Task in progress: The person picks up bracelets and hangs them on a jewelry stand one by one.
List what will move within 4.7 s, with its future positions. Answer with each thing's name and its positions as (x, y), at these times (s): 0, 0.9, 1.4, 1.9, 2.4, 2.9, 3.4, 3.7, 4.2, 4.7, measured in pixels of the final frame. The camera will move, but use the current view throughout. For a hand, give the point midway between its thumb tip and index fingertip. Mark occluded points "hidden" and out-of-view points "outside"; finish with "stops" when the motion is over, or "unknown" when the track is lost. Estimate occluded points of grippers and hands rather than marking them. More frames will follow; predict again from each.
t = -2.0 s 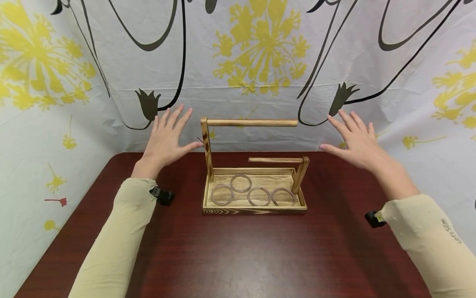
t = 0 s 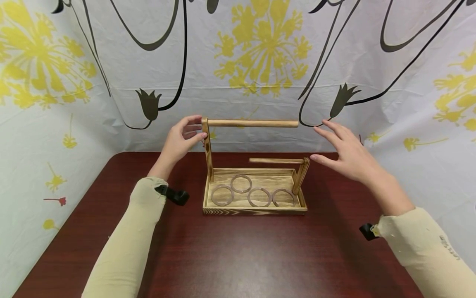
right hand: (317, 142) (312, 144) (309, 149) (303, 155) (291, 164) (276, 171) (262, 180) (255, 182) (236, 184) (227, 183)

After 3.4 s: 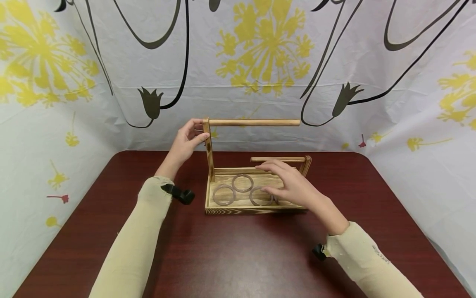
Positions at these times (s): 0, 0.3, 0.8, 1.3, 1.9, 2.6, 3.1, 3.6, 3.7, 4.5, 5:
pale pink bangle bracelet: (224, 195) (224, 195) (224, 195) (224, 195) (224, 195) (223, 193) (221, 191) (224, 187) (224, 187) (227, 182) (231, 179)
right hand: (263, 179) (256, 181) (237, 183) (228, 183) (222, 187) (222, 195) (220, 189) (224, 185) (224, 185) (228, 181) (233, 180)

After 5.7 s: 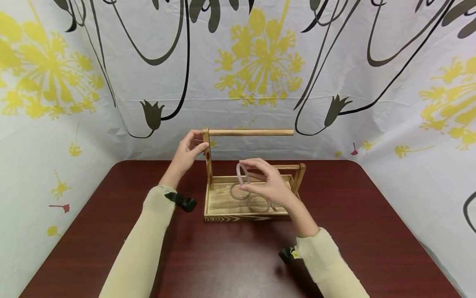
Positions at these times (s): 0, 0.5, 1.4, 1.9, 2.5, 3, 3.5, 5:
pale pink bangle bracelet: (242, 175) (258, 163) (286, 149) (292, 143) (291, 139) (288, 137) (284, 134) (273, 136)
right hand: (245, 175) (262, 163) (290, 145) (298, 140) (298, 134) (294, 132) (290, 128) (279, 131)

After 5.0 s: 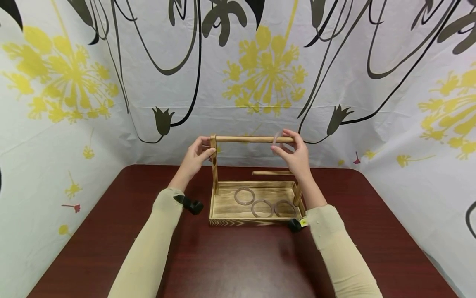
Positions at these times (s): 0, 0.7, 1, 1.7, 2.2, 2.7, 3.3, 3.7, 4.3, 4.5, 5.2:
right hand: (283, 138) (289, 137) (290, 137) (296, 141) (299, 144) (299, 148) (298, 151) (295, 155) (287, 163) (285, 166) (272, 178)

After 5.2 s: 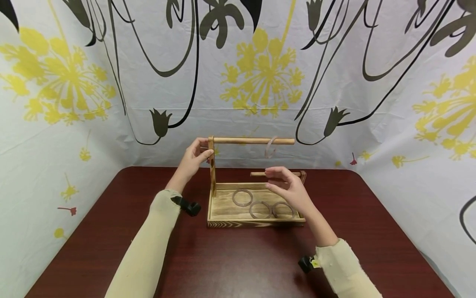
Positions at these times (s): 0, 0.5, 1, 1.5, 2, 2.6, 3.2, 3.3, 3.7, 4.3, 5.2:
pale pink bangle bracelet: (242, 197) (242, 197) (242, 197) (242, 197) (242, 197) (232, 203) (228, 207) (228, 207) (227, 206) (226, 203) (228, 202)
right hand: (270, 179) (263, 187) (256, 194) (247, 198) (244, 193) (233, 199) (227, 209) (227, 209) (227, 205) (227, 200) (230, 198)

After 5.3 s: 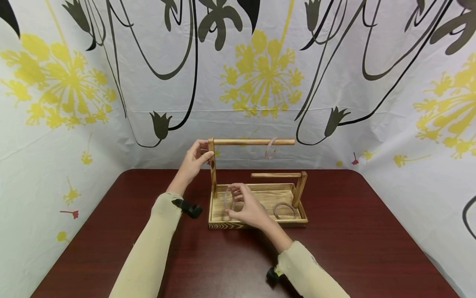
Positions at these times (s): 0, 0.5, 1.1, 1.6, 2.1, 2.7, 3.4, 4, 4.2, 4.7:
pale pink bangle bracelet: (229, 203) (232, 199) (241, 192) (256, 180) (274, 168) (286, 155) (288, 149) (284, 147) stops
right hand: (231, 199) (235, 196) (245, 191) (260, 180) (278, 166) (290, 153) (293, 145) stops

